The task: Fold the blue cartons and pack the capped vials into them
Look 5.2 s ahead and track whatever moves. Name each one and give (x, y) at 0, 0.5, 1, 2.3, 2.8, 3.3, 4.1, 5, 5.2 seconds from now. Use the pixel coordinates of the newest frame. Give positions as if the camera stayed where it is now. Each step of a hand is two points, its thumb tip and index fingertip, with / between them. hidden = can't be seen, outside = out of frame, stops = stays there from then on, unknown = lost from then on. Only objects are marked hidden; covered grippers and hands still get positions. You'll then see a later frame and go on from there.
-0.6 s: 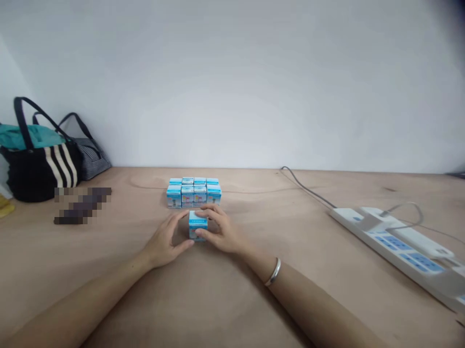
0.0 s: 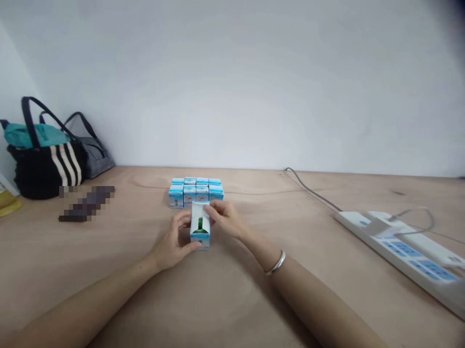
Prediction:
small blue carton: (200, 232) (200, 232) (201, 234) (192, 232) (192, 232) (197, 229) (201, 239) (199, 237) (171, 207)
green-capped vial: (200, 227) (201, 227) (202, 227) (238, 201) (226, 207) stops
key ring with yellow tab: hidden hidden hidden (248, 219) (246, 215) (258, 216) stops
left hand: (199, 242)/(190, 212) (201, 243)/(199, 213) (199, 242)/(203, 218) (191, 235)/(189, 215) (190, 233)/(186, 222) (190, 230)/(188, 213) (195, 254)/(204, 234) (190, 229)/(196, 226) (159, 205)/(157, 198)
right hand: (207, 205)/(207, 210) (199, 233)/(199, 226) (208, 227)/(204, 226) (244, 197)/(245, 198) (245, 217)/(250, 212) (205, 240)/(202, 217) (207, 253)/(203, 246) (214, 234)/(210, 218) (218, 230)/(216, 208)

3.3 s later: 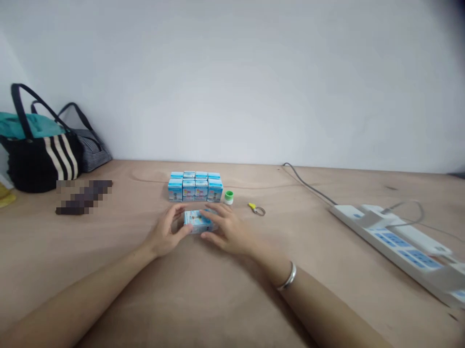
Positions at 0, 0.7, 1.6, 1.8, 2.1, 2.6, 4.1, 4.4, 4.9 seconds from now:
small blue carton: (197, 221) (201, 231) (199, 229) (171, 200) (148, 210) stops
small blue carton: (175, 190) (175, 190) (175, 190) (175, 190) (175, 190) (175, 190) (205, 229) stops
left hand: (189, 223)/(188, 206) (194, 246)/(204, 227) (189, 222)/(195, 219) (159, 198)/(157, 192) (144, 205)/(142, 201) (166, 198)/(166, 182) (203, 233)/(194, 206) (204, 237)/(199, 211) (203, 238)/(200, 206)
right hand: (204, 232)/(201, 210) (207, 245)/(202, 238) (213, 227)/(210, 211) (218, 223)/(215, 201) (216, 229)/(211, 213) (214, 225)/(213, 213) (205, 224)/(206, 217) (223, 200)/(222, 195) (210, 225)/(206, 222)

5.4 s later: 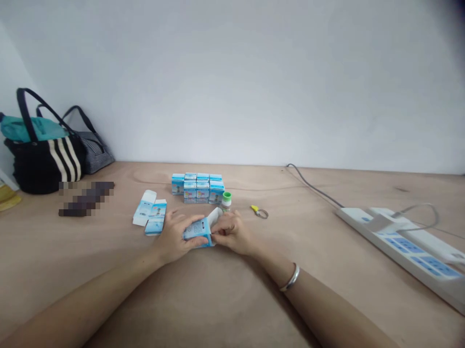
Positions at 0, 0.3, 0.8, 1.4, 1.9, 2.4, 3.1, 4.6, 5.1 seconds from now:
small blue carton: (199, 230) (202, 230) (206, 233) (202, 235) (210, 233) (205, 235) (207, 231) hidden (156, 210)
blue-capped vial: hidden (228, 222) (239, 204) stops
key ring with yellow tab: hidden (225, 238) (225, 238) (246, 240) (255, 209) stops
left hand: (205, 238)/(205, 217) (202, 237)/(204, 222) (204, 244)/(209, 232) (191, 244)/(199, 216) (200, 243)/(205, 221) (202, 247)/(205, 224) (196, 231)/(202, 216) unknown
right hand: (210, 234)/(212, 240) (236, 221)/(239, 223) (242, 202)/(240, 200) (244, 239)/(251, 240) (256, 201)/(263, 201) (207, 247)/(212, 235) (211, 242)/(208, 223) (220, 222)/(217, 211) (213, 238)/(212, 239)

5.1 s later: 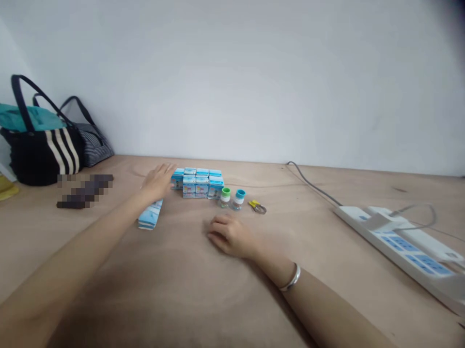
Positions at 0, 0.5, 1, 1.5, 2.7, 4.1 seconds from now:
small blue carton: (177, 178) (173, 170) (202, 226) (204, 229) (200, 234) (198, 242)
left hand: (172, 184)/(177, 168) (174, 178)/(170, 162) (198, 232)/(198, 215) (200, 239)/(197, 209) (201, 243)/(205, 225) (199, 251)/(205, 234)
right hand: (211, 233)/(210, 234) (209, 229)/(209, 224) (203, 228)/(203, 209) (215, 202)/(216, 197) (213, 236)/(219, 237) (242, 203)/(242, 202)

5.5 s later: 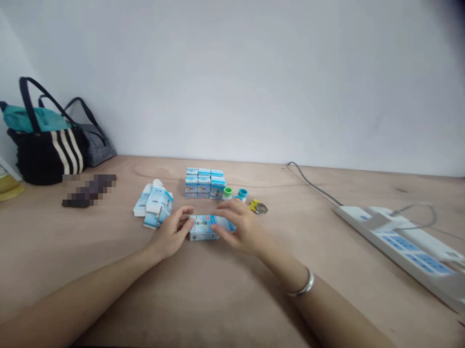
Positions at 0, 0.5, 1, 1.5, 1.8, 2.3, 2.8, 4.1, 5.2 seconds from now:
small blue carton: (206, 227) (204, 222) (204, 225) (206, 238) (161, 187) (161, 206) (157, 203) stops
small blue carton: (191, 187) (191, 187) (191, 187) (191, 187) (191, 187) (191, 187) (191, 187) (210, 229) (213, 233)
left hand: (192, 218)/(194, 209) (191, 224)/(200, 210) (194, 231)/(204, 225) (194, 225)/(199, 221) (150, 190)/(155, 184) (148, 200)/(148, 197) (190, 188)/(192, 173) (208, 238)/(200, 213) (206, 240)/(209, 222)
right hand: (215, 222)/(214, 214) (209, 233)/(204, 217) (216, 232)/(203, 228) (215, 224)/(216, 219) (216, 222)/(214, 209) (214, 230)/(210, 220) (213, 233)/(210, 228) (219, 202)/(221, 215) (220, 225)/(213, 224)

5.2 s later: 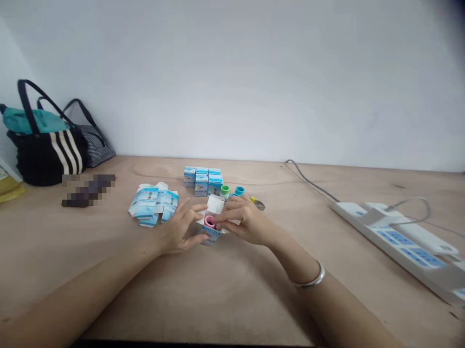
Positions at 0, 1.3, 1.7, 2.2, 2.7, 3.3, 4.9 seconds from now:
small blue carton: (210, 230) (201, 235) (197, 235) (206, 227) (205, 230) (203, 224) (206, 235)
pink-capped vial: (210, 221) (228, 227) (219, 204) stops
key ring with yellow tab: hidden (230, 247) (230, 247) (234, 243) (249, 204) stops
left hand: (204, 237)/(207, 220) (201, 236)/(206, 229) (198, 238)/(203, 228) (201, 234)/(206, 227) (195, 241)/(206, 220) (197, 234)/(199, 208) (198, 224)/(203, 224)
right hand: (217, 222)/(210, 221) (235, 224)/(241, 227) (223, 200)/(225, 200) (235, 255)/(234, 243) (254, 208)/(255, 211) (207, 236)/(202, 216) (213, 230)/(213, 219)

